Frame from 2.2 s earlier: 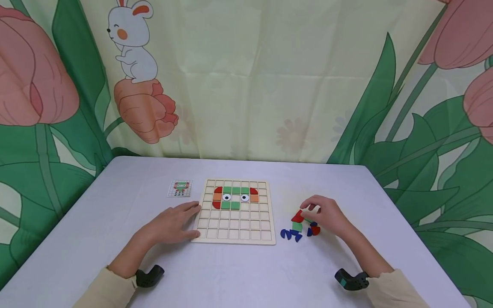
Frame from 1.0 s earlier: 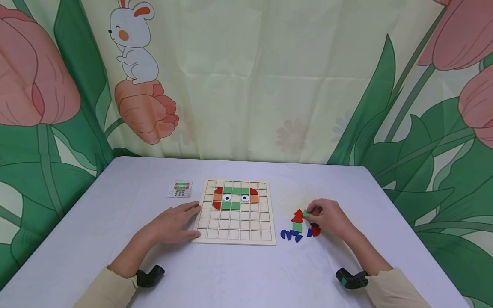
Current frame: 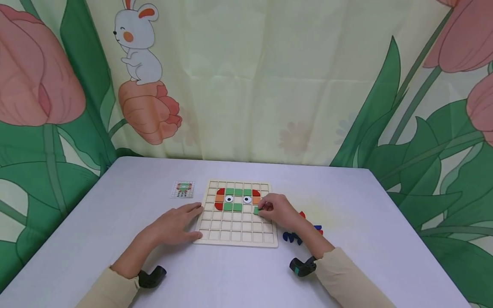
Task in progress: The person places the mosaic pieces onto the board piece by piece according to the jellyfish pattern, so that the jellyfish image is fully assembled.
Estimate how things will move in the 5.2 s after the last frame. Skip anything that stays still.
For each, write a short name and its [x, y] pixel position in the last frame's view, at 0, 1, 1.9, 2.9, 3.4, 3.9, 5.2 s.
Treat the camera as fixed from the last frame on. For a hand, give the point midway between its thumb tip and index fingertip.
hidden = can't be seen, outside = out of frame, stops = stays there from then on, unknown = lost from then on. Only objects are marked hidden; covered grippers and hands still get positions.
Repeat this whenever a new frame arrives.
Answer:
green square tile: [257, 210] [246, 208] stops
red quarter-circle tile: [302, 214] [302, 214] hidden [299, 214] [292, 212] [264, 209] [255, 207]
right hand: [260, 214] [249, 210] [286, 212] [302, 217] [293, 213] [266, 211] [258, 208]

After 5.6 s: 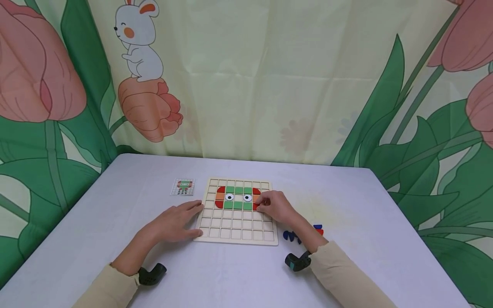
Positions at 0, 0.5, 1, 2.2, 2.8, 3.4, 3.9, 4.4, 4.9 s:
red quarter-circle tile: [294, 221] [294, 221] [294, 221] [290, 217] [282, 213] [263, 213] [259, 219] [258, 219] [250, 215]
right hand: [258, 208] [265, 208] [288, 211] [292, 219] [283, 216] [264, 216] [260, 219] [258, 220] [252, 217]

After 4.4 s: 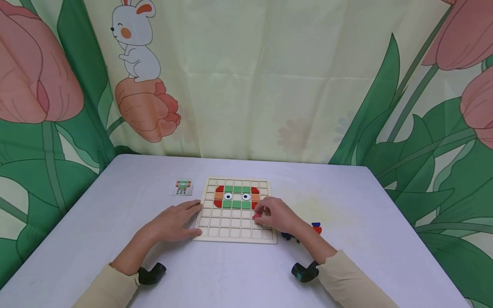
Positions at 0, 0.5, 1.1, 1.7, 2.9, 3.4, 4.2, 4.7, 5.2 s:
red quarter-circle tile: [257, 217] [249, 214] stops
red quarter-circle tile: [317, 230] [317, 230] [317, 230] hidden [312, 227] [295, 219] [288, 214] [265, 214] [249, 215]
blue semicircle tile: [316, 224] [316, 224] [316, 224] hidden [308, 221] [289, 214] hidden hidden hidden
blue semicircle tile: [310, 232] [310, 232] [310, 232] [310, 232] [310, 232] [297, 227] stops
right hand: [256, 218] [250, 216] [246, 216] [270, 212] [309, 227] [297, 219] [289, 217] [265, 218] [251, 216]

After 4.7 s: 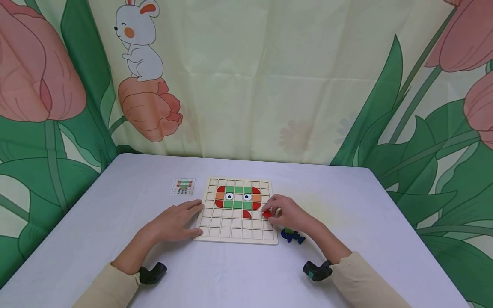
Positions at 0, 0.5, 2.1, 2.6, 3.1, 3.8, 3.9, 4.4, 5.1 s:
red quarter-circle tile: [267, 214] [250, 215] [229, 214] stops
green square tile: [289, 230] [289, 230] [289, 230] [289, 230] [289, 230] [289, 230] [288, 229] [289, 228] [264, 220]
right hand: [266, 218] [252, 217] [231, 217] [229, 218] [258, 213] [292, 229] [292, 230] [291, 230] [267, 222]

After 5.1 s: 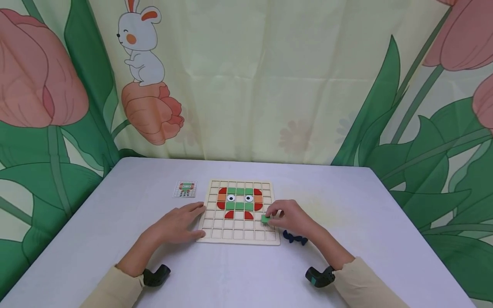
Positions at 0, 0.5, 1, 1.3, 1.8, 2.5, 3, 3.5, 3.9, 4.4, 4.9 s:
green square tile: [265, 220] [244, 218] [238, 215] stops
blue semicircle tile: [289, 215] [289, 215] [289, 215] [289, 215] [289, 215] [289, 215] [289, 215] [285, 218] [283, 219] [269, 220] [251, 225]
right hand: [269, 222] [248, 220] [241, 217] [241, 218] [255, 214] [284, 208] [293, 216] [287, 220] [285, 221] [270, 222] [252, 227]

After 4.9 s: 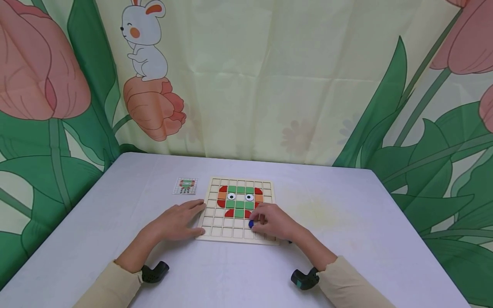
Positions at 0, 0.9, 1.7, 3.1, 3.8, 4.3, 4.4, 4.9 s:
right hand: [252, 227] [251, 226] [250, 226] [249, 227] [263, 219] [296, 224] [299, 227] [298, 231]

